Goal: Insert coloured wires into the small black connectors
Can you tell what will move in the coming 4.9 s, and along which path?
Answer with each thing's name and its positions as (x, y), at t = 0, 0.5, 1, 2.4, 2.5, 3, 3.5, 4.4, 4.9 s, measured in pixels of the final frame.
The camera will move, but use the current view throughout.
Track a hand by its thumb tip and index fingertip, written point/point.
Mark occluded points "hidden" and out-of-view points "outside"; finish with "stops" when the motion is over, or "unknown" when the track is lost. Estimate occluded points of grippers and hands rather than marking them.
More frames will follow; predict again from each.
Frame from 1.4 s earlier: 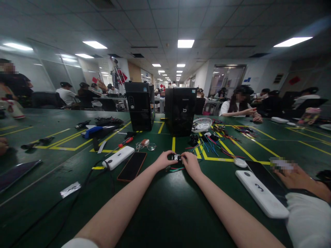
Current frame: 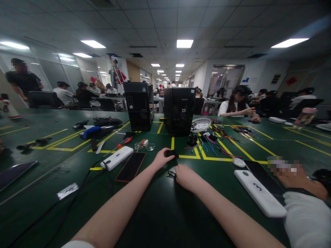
small black connector with coloured wires: (171, 155) (179, 163) (192, 166) (216, 165) stops
left hand: (174, 156)/(173, 151) (178, 167)/(180, 159) (180, 169)/(183, 158) (181, 168)/(182, 162) stops
right hand: (178, 175)/(176, 173) (181, 167)/(181, 159) (195, 167)/(198, 167) (220, 162)/(216, 157) (219, 162)/(216, 157) (218, 161)/(213, 158) (217, 163)/(211, 160) (224, 158)/(221, 160) (226, 160)/(223, 160)

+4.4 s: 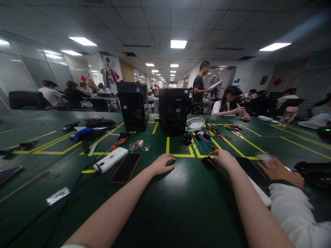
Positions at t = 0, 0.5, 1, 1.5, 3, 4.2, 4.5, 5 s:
small black connector with coloured wires: (208, 162) (208, 162) (208, 162) (208, 162) (209, 162) (166, 162) stops
right hand: (215, 155)/(212, 157) (217, 157)/(214, 157) (217, 159)/(213, 157) (215, 162)/(209, 159) (214, 167)/(212, 167) (169, 167)/(168, 160) stops

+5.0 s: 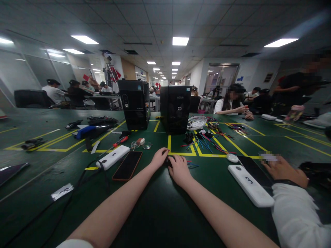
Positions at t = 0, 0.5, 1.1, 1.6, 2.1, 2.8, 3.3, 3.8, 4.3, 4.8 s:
left hand: (167, 151)/(170, 151) (167, 156)/(173, 154) (172, 166)/(174, 159) (173, 166)/(174, 160) (172, 163)/(173, 156) stops
right hand: (170, 167)/(169, 158) (174, 162)/(172, 156) (173, 161)/(171, 161) (174, 161)/(171, 160) (174, 159)/(171, 158) (178, 159)/(176, 158) (179, 157)/(176, 159) (175, 161)/(173, 161) (174, 158)/(172, 155) (173, 156)/(172, 155)

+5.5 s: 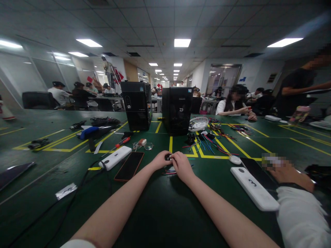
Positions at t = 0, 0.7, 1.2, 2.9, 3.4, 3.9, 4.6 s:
small black connector with coloured wires: (169, 158) (171, 158) (171, 158) hidden (217, 163) stops
right hand: (173, 160)/(170, 159) (176, 170)/(175, 169) (176, 178)/(175, 176) unknown

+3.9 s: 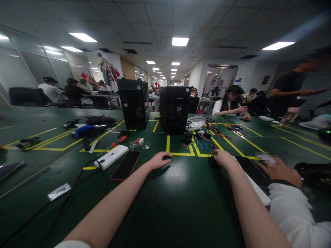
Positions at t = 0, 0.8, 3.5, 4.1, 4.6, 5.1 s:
small black connector with coloured wires: (213, 162) (214, 162) hidden (215, 160) (213, 159) (190, 159)
right hand: (215, 157)/(212, 154) (223, 162)/(219, 158) unknown

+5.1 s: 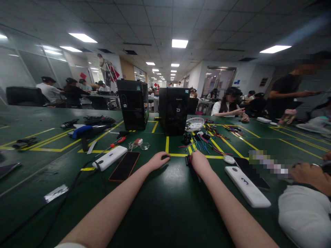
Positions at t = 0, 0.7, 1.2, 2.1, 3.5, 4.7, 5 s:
small black connector with coloured wires: (189, 161) (167, 165) (168, 162) (168, 163) (170, 160) (166, 159) (165, 158)
right hand: (193, 157)/(192, 159) (170, 162)/(167, 162) (168, 165)/(167, 162) (171, 163)/(168, 163) (174, 162)/(171, 161) (169, 163)/(166, 158) (167, 159)/(165, 158)

